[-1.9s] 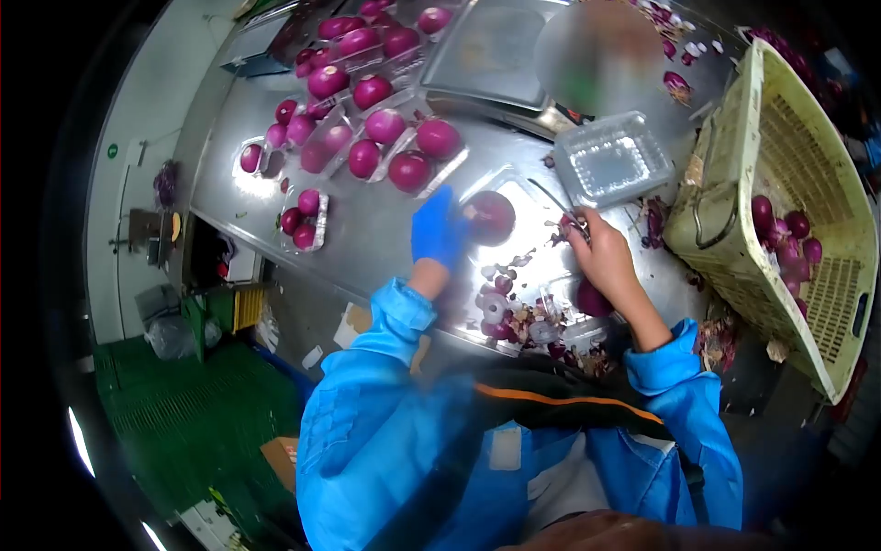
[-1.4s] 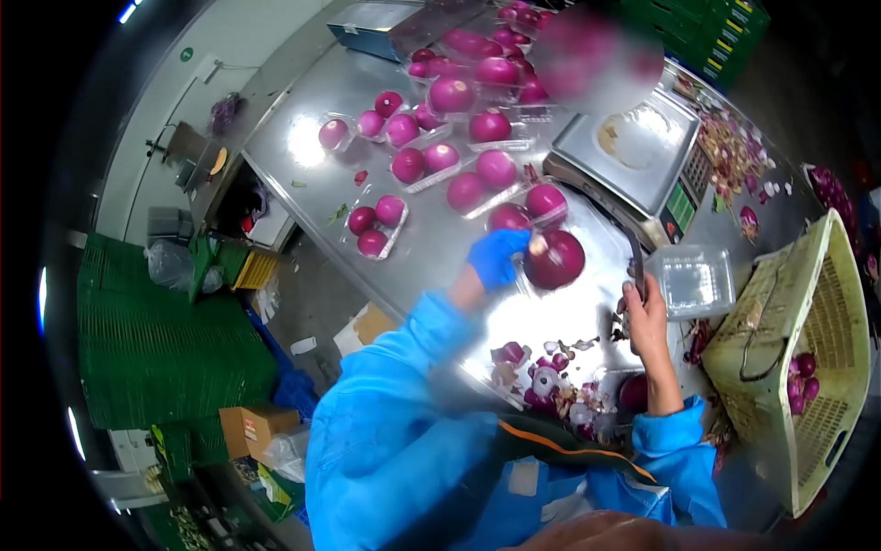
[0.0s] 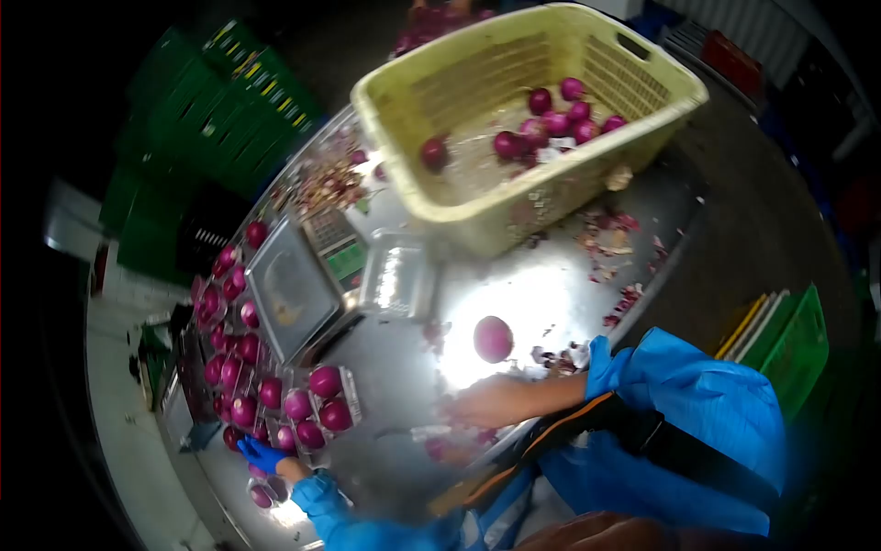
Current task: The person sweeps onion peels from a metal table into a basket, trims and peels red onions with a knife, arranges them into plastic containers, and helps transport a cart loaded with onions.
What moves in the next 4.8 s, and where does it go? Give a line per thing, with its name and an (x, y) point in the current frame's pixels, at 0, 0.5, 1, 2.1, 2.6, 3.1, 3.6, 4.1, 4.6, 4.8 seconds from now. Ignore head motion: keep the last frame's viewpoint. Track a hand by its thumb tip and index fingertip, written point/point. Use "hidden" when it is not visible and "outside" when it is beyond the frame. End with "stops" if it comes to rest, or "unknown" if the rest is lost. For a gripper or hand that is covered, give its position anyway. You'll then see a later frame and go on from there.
clear plastic bag: hidden (632, 154) (632, 154) (632, 154) (632, 154) (632, 154) (628, 167) (625, 177) stops
left hand: (247, 439)/(236, 437) (616, 136)/(607, 93) (609, 150)/(586, 161) (717, 95)/(714, 101) (654, 152)/(638, 159) (639, 143)/(632, 150) (648, 149)/(642, 160) (665, 114)/(655, 118) (548, 35)/(549, 43) (553, 49)/(550, 55)
right hand: (476, 420)/(467, 414) (716, 299)/(719, 300) (757, 223)/(755, 228) (721, 77)/(721, 80) (693, 109)/(690, 106) (683, 108)/(682, 107) (684, 88)/(683, 87) (615, 28)/(613, 29) (537, 21)/(533, 19) (509, 21)/(505, 21)

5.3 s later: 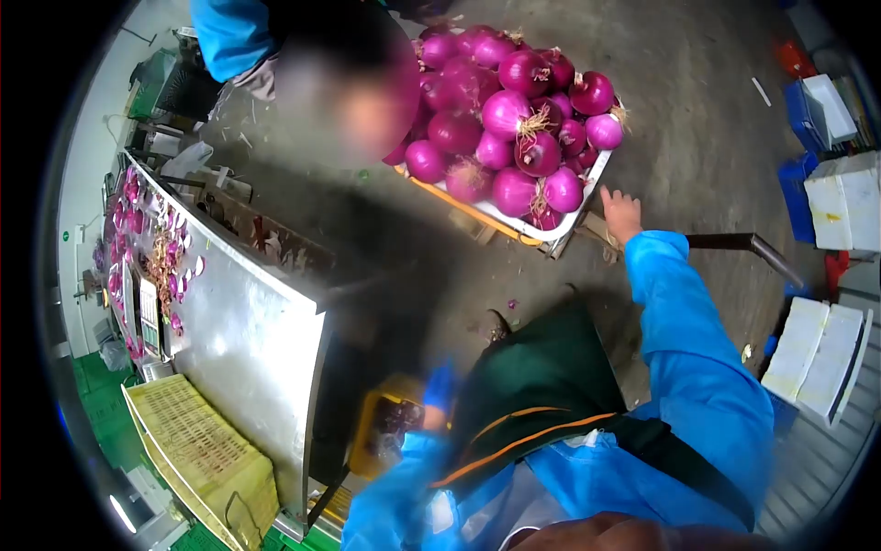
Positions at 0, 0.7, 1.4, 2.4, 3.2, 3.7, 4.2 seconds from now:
white basket of red onions: (505, 134) (497, 131) (482, 127) (472, 116) (367, 216) (289, 366) (248, 459)
left hand: (453, 376)/(448, 368) (618, 237)/(605, 235) (621, 211)/(617, 225) (619, 240)/(613, 246) (641, 549)/(615, 543) outside outside
right hand: (608, 205)/(605, 192) (632, 175)/(631, 173) (624, 138)/(636, 133) (646, 145)/(647, 139) (739, 302)/(736, 272) (661, 491)/(681, 425) outside

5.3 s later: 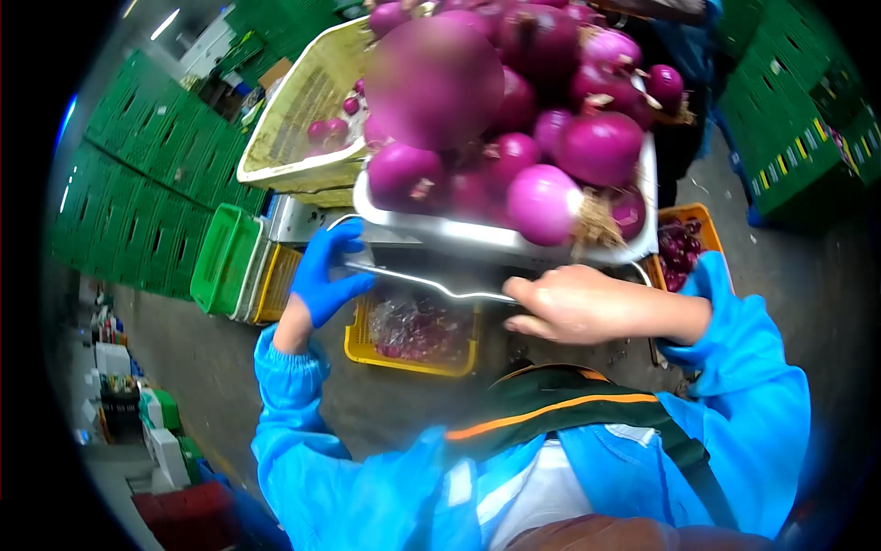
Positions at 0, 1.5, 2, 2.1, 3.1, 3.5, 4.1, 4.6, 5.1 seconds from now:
small red onion: (663, 85) (624, 167) (614, 181) (614, 185) (663, 211) (659, 213) (442, 322) hidden hidden
left hand: (368, 281)/(357, 229) (473, 393)/(470, 393) (495, 413)/(493, 408) (501, 406)/(498, 398) (509, 416)/(508, 417) (517, 435)/(509, 431) (462, 455)/(465, 457) (372, 460)/(374, 464) (308, 417)/(306, 410)
right hand: (517, 329)/(530, 301) (610, 178)/(631, 171) (624, 180)/(621, 188) (622, 185)/(626, 189) (655, 221)/(672, 209) (650, 219)/(669, 210) (507, 360)/(499, 340) (398, 439)/(409, 429) (296, 375)/(307, 374)

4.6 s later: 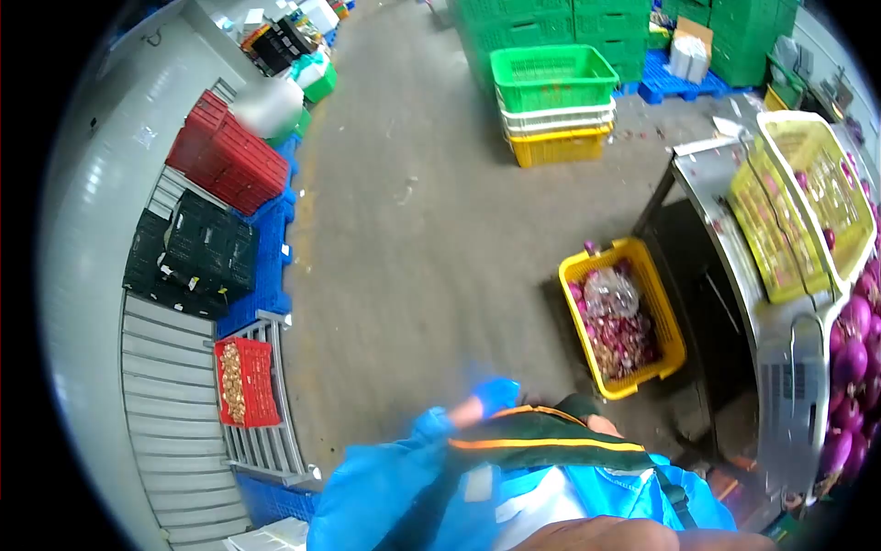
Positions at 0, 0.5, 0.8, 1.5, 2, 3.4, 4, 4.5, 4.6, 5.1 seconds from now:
curved knife: hidden hidden hidden hidden (799, 98) (795, 115) (781, 123) (777, 127) (779, 127) (791, 106)
large red onion: hidden hidden hidden hidden hidden (776, 180) (776, 180) (770, 182) (770, 184) (840, 121)
left hand: (515, 397)/(509, 401) (484, 271)/(488, 263) (425, 226)/(422, 223) (572, 95)/(569, 94) (656, 89)/(654, 91) (820, 111)/(824, 118) (818, 144)/(819, 153) (764, 166)/(776, 197) (764, 167)/(775, 199) (845, 112)/(844, 130)
right hand: (573, 424)/(578, 421) (553, 252)/(559, 263) (563, 203)/(571, 211) (623, 110)/(626, 117) (731, 99)/(731, 105) (776, 121)/(778, 131) (770, 126)/(768, 139) (763, 134)/(763, 144) (761, 133)/(762, 143) (774, 115)/(774, 120)

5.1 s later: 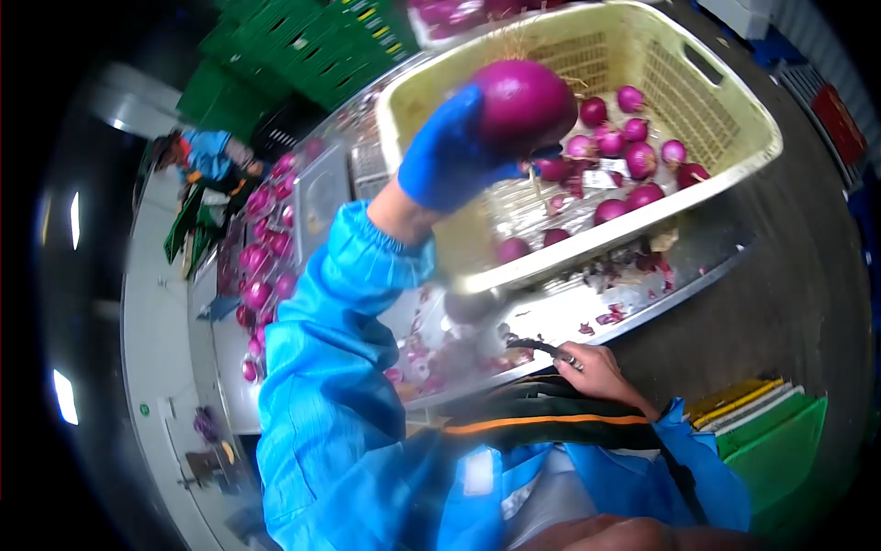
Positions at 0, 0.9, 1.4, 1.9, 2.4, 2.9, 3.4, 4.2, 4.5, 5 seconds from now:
curved knife: (542, 349) (369, 347) (372, 363) (480, 355) (508, 371) (505, 390) (511, 386) (530, 367) (534, 369) (548, 363)
large red onion: (520, 107) (386, 356) (387, 369) (415, 400) (480, 358) (498, 377) (486, 384) (492, 369) (492, 363) (500, 368)
left hand: (474, 92)/(525, 88) (370, 360)/(381, 330) (376, 376)/(387, 337) (394, 403)/(435, 361) (474, 382)/(486, 324) (492, 387)/(514, 353) (480, 386)/(500, 358) (486, 379)/(491, 338) (488, 368)/(502, 339) (487, 347)/(514, 347)
right hand: (559, 364)/(558, 354) (394, 356)/(405, 341) (423, 371)/(408, 352) (509, 360)/(508, 347) (525, 357)/(509, 365) (537, 385)/(536, 373) (544, 383)/(539, 362) (519, 360)/(522, 361) (528, 355)/(526, 361) (540, 357)/(542, 359)

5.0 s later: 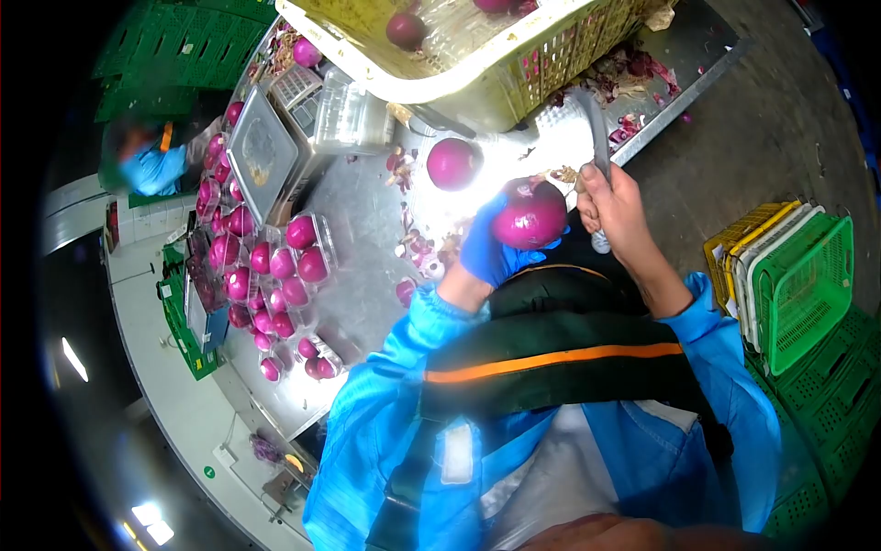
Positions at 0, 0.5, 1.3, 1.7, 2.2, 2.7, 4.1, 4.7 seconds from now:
curved knife: (600, 158) (580, 188) (576, 204) (569, 213) (560, 185) (570, 203) (581, 213) (578, 198)
large red onion: (529, 214) (523, 220) (516, 204) (514, 200) (518, 194) (509, 189) (527, 203) (532, 205)
left hand: (503, 190)/(535, 183) (493, 194)/(532, 184) (510, 212)/(512, 174) (514, 208)/(509, 170) (521, 203)/(512, 171) (499, 195)/(504, 166) (506, 201)/(524, 174) (529, 210)/(537, 171)
right hand: (576, 176)/(577, 180) (600, 204)/(597, 188) (603, 225)/(598, 200) (600, 226)/(594, 200) (582, 208)/(580, 190) (587, 213)/(588, 190) (612, 217)/(611, 202) (600, 205)/(593, 181)

